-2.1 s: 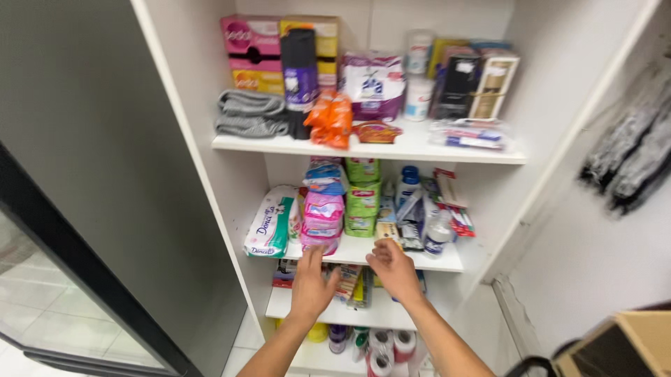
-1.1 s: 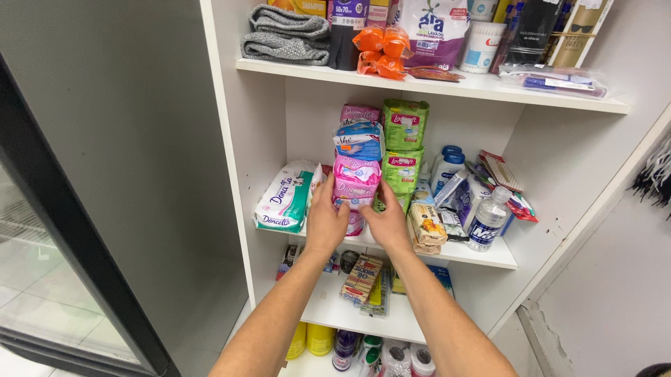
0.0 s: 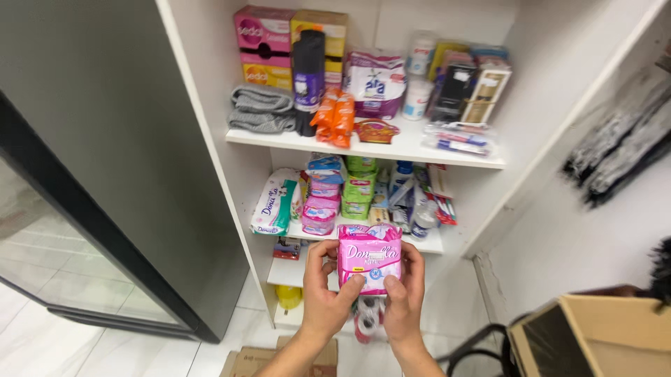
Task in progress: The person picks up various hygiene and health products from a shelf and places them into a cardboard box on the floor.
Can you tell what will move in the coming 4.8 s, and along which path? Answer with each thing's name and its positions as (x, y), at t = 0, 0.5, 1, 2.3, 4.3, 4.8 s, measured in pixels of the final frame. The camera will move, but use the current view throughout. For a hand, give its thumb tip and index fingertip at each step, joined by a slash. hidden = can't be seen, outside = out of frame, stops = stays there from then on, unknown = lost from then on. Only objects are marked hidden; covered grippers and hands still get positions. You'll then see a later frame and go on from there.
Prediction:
pink Doncella pad pack: (369, 258) (562, 318) outside outside hidden hidden
left hand: (360, 275)/(340, 245) (534, 327)/(500, 274) outside outside unknown
right hand: (390, 278)/(399, 245) (632, 374)/(596, 301) outside outside unknown

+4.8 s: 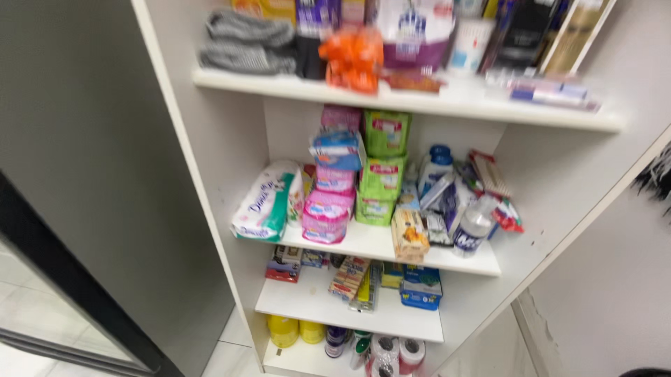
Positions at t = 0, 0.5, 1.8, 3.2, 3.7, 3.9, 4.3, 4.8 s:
blue and white She pack: (338, 150) (338, 150) (288, 236) (267, 373) outside outside outside outside

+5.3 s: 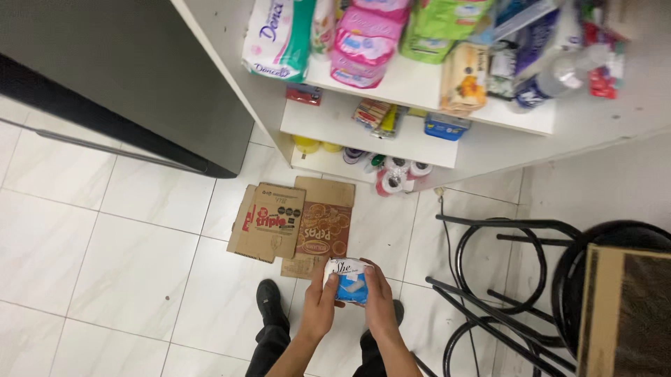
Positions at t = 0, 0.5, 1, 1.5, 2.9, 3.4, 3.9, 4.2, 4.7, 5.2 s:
blue and white She pack: (348, 282) outside outside outside outside stops
pink Doncella pad pack: (365, 47) (365, 47) (365, 47) (365, 47) (365, 47) (365, 47) (365, 47) (365, 47) (388, 72) (416, 122)
left hand: (334, 274)/(332, 253) outside outside outside outside unknown
right hand: (372, 267)/(360, 261) outside outside outside (532, 365)/(541, 373) unknown

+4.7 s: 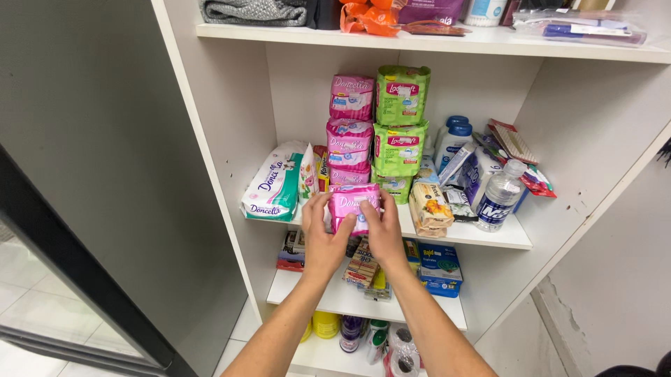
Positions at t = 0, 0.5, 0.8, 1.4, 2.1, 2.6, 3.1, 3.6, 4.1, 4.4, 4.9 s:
pink Doncella pad pack: (354, 208) (384, 226) (541, 283) hidden hidden hidden hidden hidden hidden hidden hidden
left hand: (353, 217)/(332, 194) (384, 220)/(346, 190) (563, 268)/(472, 210) unknown
right hand: (356, 197)/(370, 187) (404, 218)/(408, 205) (580, 286)/(571, 249) unknown

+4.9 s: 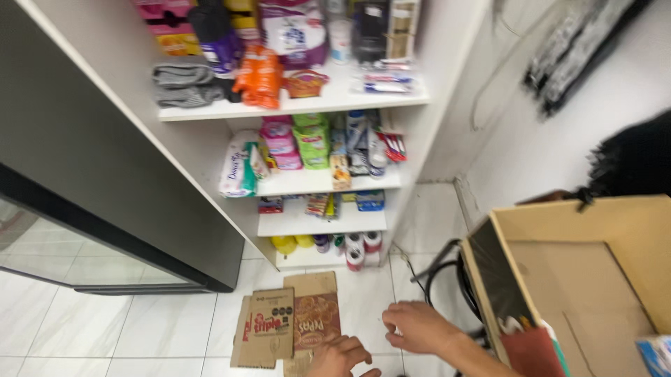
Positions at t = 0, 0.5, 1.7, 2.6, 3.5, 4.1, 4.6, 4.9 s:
green Ladysoft pad pack: (311, 139) (311, 139) (313, 145) (301, 170) (292, 183) (297, 200) (308, 260) (422, 261)
green Ladysoft pad pack: (308, 120) (308, 120) (308, 120) (303, 141) (309, 142) stops
left hand: (380, 370)/(369, 360) (324, 280)/(319, 276) (316, 163)/(297, 144) (299, 178)/(288, 165) (291, 183)/(285, 179) (290, 200)/(288, 195) (296, 265)/(295, 254) (396, 255)/(396, 240)
right hand: (388, 336)/(395, 333) (330, 279)/(336, 278) (315, 165)/(329, 139) (306, 153)/(311, 130) (287, 182)/(305, 165) (304, 191)/(318, 179) (335, 254)/(342, 237) (435, 263)/(448, 245)

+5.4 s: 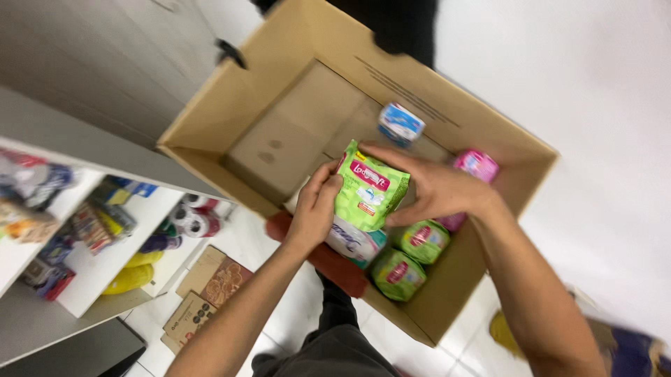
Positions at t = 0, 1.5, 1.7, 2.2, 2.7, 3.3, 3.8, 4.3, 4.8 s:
green Ladysoft pad pack: (369, 190) (485, 150) (484, 145) (443, 201) hidden hidden hidden hidden hidden
green Ladysoft pad pack: outside outside outside outside outside outside outside outside (32, 302)
left hand: (343, 176)/(352, 162) (411, 275)/(417, 239) (407, 279)/(423, 239) (311, 314)/(301, 294) outside/(169, 371) (115, 294)/(109, 292) outside outside (44, 318)/(22, 328)
right hand: (389, 226)/(360, 149) (479, 190)/(487, 141) (472, 187)/(486, 137) (300, 256)/(312, 242) (194, 329)/(201, 319) (140, 283)/(147, 277) outside outside (57, 296)/(49, 274)

